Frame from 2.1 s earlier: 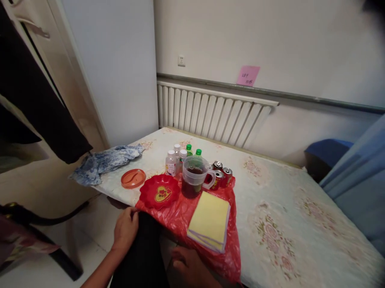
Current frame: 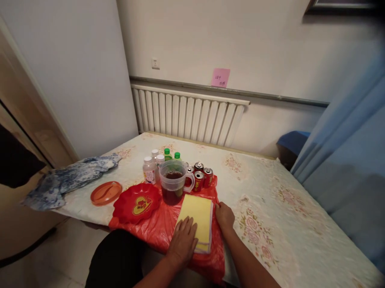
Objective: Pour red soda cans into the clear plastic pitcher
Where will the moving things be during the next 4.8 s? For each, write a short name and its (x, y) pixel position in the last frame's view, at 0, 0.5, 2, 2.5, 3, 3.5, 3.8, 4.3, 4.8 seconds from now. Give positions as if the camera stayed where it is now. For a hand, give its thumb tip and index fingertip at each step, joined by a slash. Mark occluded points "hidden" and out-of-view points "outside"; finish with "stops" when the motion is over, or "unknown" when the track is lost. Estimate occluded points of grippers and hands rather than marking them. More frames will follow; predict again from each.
left hand: (193, 239)/(197, 224) (195, 227)/(197, 215) (194, 221)/(197, 210) (194, 221)/(196, 210) (195, 219)/(196, 209) stops
right hand: (218, 204)/(217, 208) (220, 202)/(219, 207) (212, 176)/(214, 175) (220, 176)/(220, 174) (225, 199)/(224, 193) (219, 214)/(213, 205) (223, 213)/(217, 204) (220, 215)/(213, 209) (219, 215)/(213, 210)

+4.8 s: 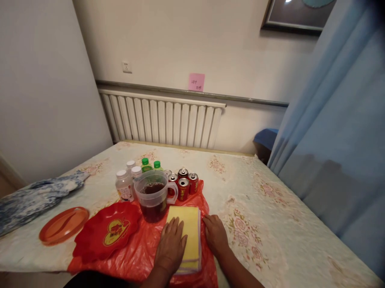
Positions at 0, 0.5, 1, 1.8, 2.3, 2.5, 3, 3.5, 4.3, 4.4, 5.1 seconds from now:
red soda can: (193, 183) (193, 183) (193, 183) (193, 183) (193, 180) (193, 180) (198, 188) (182, 225) (178, 222) (179, 223) (181, 223)
left hand: (182, 234)/(183, 222) (182, 235)/(183, 223) (182, 235)/(183, 222) (179, 229)/(183, 223) (177, 230)/(183, 225) (176, 230)/(183, 225) (175, 228)/(182, 222) (176, 242)/(186, 217) (176, 239)/(183, 213) (176, 239)/(183, 213) (177, 241)/(184, 215)
right hand: (208, 225)/(201, 220) (208, 224)/(200, 219) (207, 224)/(200, 219) (208, 217)/(203, 213) (197, 185)/(191, 171) (194, 184)/(189, 173) (198, 187)/(198, 175) (180, 230)/(176, 207) stops

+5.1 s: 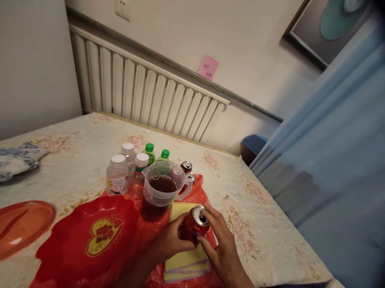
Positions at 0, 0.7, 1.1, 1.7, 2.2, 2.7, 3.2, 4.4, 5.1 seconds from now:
red soda can: (196, 224) (198, 226) (197, 226) (198, 230) (198, 226) (198, 226) (200, 235) (196, 240) (195, 241)
left hand: (197, 246)/(198, 215) (193, 246)/(199, 214) (193, 248)/(199, 216) (192, 253)/(200, 222) (188, 230)/(195, 213) (186, 226)/(193, 215) (191, 246)/(199, 227) (193, 259)/(201, 226) (191, 260)/(200, 227)
right hand: (201, 235)/(202, 212) (198, 233)/(203, 209) (204, 226)/(203, 209) (207, 220)/(207, 222) (213, 214)/(213, 220) (215, 216)/(216, 223) (214, 219)/(216, 225) (206, 221)/(207, 229) (206, 223)/(206, 230)

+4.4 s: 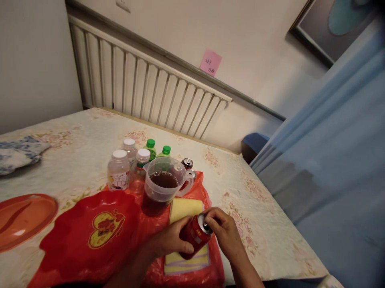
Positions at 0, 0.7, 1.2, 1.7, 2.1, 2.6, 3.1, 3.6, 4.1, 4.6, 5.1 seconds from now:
red soda can: (196, 234) (195, 236) (194, 236) (194, 241) (199, 242) (198, 242) (190, 229) (178, 202) (179, 205) stops
clear plastic pitcher: (162, 184) (162, 184) (162, 184) (162, 184) (161, 186) (165, 186) (222, 182) (238, 224) (229, 226) (226, 224) (223, 222)
left hand: (193, 253)/(201, 222) (191, 254)/(200, 223) (191, 255)/(200, 224) (191, 262)/(200, 231) (190, 272)/(199, 236) (191, 272)/(198, 241) (183, 253)/(192, 220) (173, 221)/(179, 195) (175, 222)/(179, 198) stops
right hand: (206, 217)/(207, 225) (206, 219)/(206, 226) (205, 217)/(206, 225) (200, 182)/(196, 181) (186, 179)/(187, 192) (191, 176)/(195, 186) (253, 167)/(260, 178) (270, 197)/(283, 221) (256, 203)/(266, 223) (249, 198)/(261, 217) (245, 195)/(259, 212)

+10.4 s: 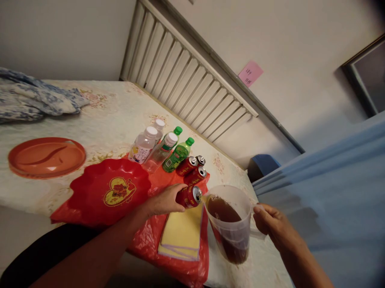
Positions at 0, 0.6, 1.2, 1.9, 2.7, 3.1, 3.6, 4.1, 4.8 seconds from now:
red soda can: (189, 197) (190, 197) (189, 197) (193, 214) (197, 238) (197, 234) (197, 229) (199, 219) (214, 214)
clear plastic pitcher: (229, 223) (227, 223) (223, 220) (230, 207) (193, 177) (180, 172) stops
left hand: (183, 209)/(189, 188) (183, 210)/(190, 189) (182, 210)/(191, 190) (183, 232)/(198, 204) (183, 266)/(200, 234) (184, 262)/(199, 231) (188, 251)/(200, 219) (194, 233)/(203, 208) (188, 227)/(196, 204)
right hand: (253, 205)/(264, 224) (251, 207)/(262, 226) (250, 208)/(257, 226) (261, 199)/(263, 217) (221, 174)/(220, 187) (207, 170)/(204, 182) (216, 179)/(209, 176) (195, 235)/(204, 211) (214, 219)/(218, 209)

